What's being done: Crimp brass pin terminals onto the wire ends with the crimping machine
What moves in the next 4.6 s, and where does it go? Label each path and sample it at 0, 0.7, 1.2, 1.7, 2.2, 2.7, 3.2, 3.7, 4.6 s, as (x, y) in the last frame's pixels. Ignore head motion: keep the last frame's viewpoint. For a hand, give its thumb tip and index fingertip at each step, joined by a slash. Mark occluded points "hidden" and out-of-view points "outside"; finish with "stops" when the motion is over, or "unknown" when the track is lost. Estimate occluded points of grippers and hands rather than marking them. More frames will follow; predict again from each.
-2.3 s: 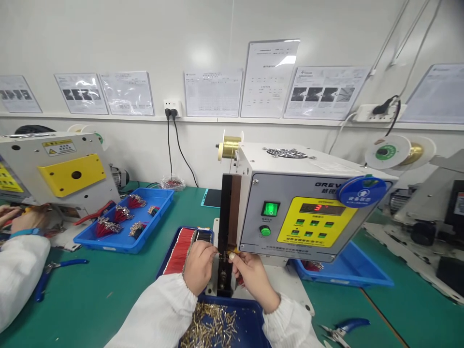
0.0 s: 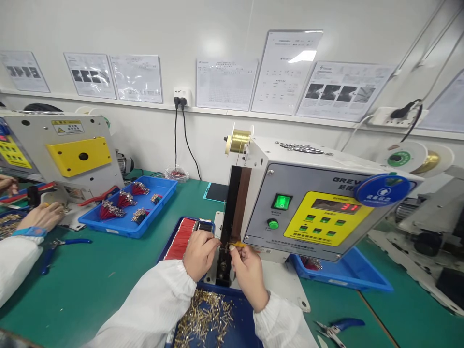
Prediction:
brass pin terminal: (228, 247) (229, 245) (260, 262) hidden hidden hidden hidden hidden hidden
short thin insulated wires: (221, 246) (220, 242) (252, 264) hidden hidden hidden hidden hidden hidden
left hand: (215, 242)/(220, 242) (214, 242)/(219, 240) (211, 237)/(214, 239) (213, 237)/(214, 240) (213, 237)/(214, 240) (214, 237)/(214, 240) (214, 237)/(215, 242) (208, 228)/(209, 232) (183, 228)/(185, 233)
right hand: (232, 245)/(231, 250) (234, 244)/(234, 252) (264, 260)/(264, 263) (264, 251)/(267, 261) (253, 256)/(256, 259) (253, 255)/(255, 258) (228, 308)/(234, 313) (232, 295)/(235, 302) (236, 311)/(241, 317)

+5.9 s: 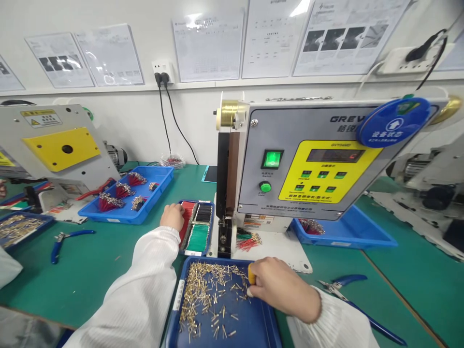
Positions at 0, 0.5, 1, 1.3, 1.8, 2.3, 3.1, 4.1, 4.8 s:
brass pin terminal: hidden hidden hidden hidden hidden hidden (220, 248) (226, 221) (224, 221)
short thin insulated wires: hidden hidden (204, 224) (205, 224) (205, 223) hidden hidden (217, 218) (217, 218)
left hand: (179, 211)/(182, 214) (184, 207)/(188, 208) (200, 223)/(203, 226) (201, 223)/(202, 227) (200, 221)/(202, 225) (199, 215)/(203, 220) (199, 213)/(202, 216) (210, 218)/(216, 217) (211, 218)/(217, 218)
right hand: (251, 289)/(256, 289) (248, 281)/(252, 284) (248, 281)/(254, 285) (251, 271)/(252, 276) (245, 269)/(247, 277) (241, 263)/(245, 272) (221, 248)/(218, 243) (229, 218)/(231, 226) (228, 218)/(230, 227)

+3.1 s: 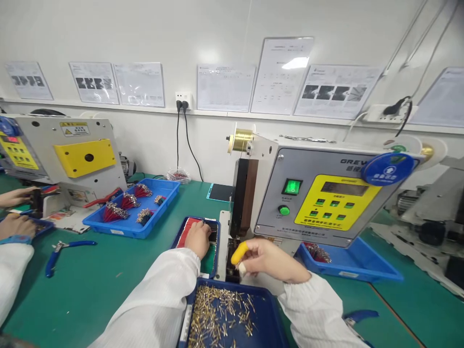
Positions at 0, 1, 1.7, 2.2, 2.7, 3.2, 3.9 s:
brass pin terminal: (236, 267) (239, 240) stops
left hand: (208, 230)/(210, 234) (223, 235)/(229, 235) stops
right hand: (238, 267)/(234, 262) (244, 236)/(244, 246) stops

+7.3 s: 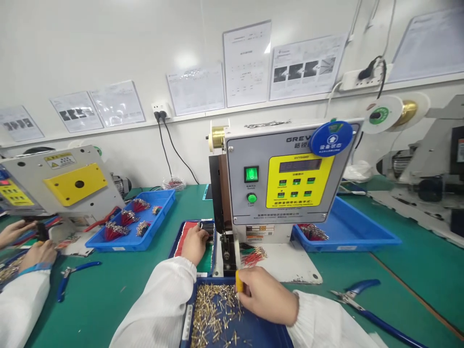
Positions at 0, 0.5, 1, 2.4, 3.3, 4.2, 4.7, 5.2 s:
brass pin terminal: (239, 298) (238, 294) (238, 293) (227, 239) (226, 235) stops
left hand: (205, 235)/(209, 238) (205, 235)/(208, 239) (204, 235)/(208, 237) (212, 235)/(217, 236) stops
right hand: (245, 292)/(244, 296) (244, 290)/(243, 295) (241, 293)/(240, 295) (229, 240)/(231, 243) (230, 234)/(233, 241) stops

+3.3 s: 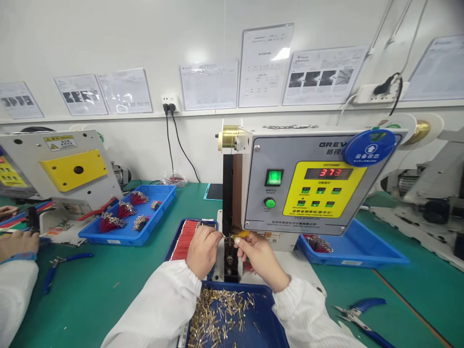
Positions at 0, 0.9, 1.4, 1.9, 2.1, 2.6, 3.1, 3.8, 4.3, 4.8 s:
brass pin terminal: (231, 238) (232, 238) (232, 239) (231, 238) (232, 238) (231, 239) (231, 239) (240, 238) (262, 254) (262, 253)
short thin insulated wires: (224, 236) (224, 237) (225, 237) (225, 236) (225, 236) (225, 237) (224, 237) (233, 236) (254, 257) (254, 257)
right hand: (236, 237)/(238, 245) (235, 235)/(238, 244) (235, 234)/(238, 244) (234, 235)/(238, 244) (234, 235)/(238, 244) (235, 236)/(238, 244) (236, 236)/(239, 244) (244, 235)/(245, 243) (267, 251)/(264, 250) (266, 250)/(267, 254)

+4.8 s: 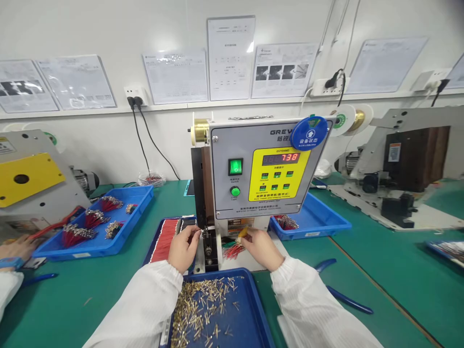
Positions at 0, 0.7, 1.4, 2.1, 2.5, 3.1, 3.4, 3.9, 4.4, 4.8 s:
left hand: (198, 231)/(200, 231) (198, 232)/(200, 234) (197, 234)/(200, 234) (182, 226)/(184, 227) (163, 235)/(166, 234) (162, 230)/(168, 229) (181, 238)/(185, 240) (183, 241)/(187, 244) (185, 232)/(188, 236) (184, 230)/(187, 233)
right hand: (242, 237)/(243, 241) (215, 303)/(219, 298) (219, 284)/(219, 290) (216, 275)/(218, 285) (212, 277)/(223, 287) stops

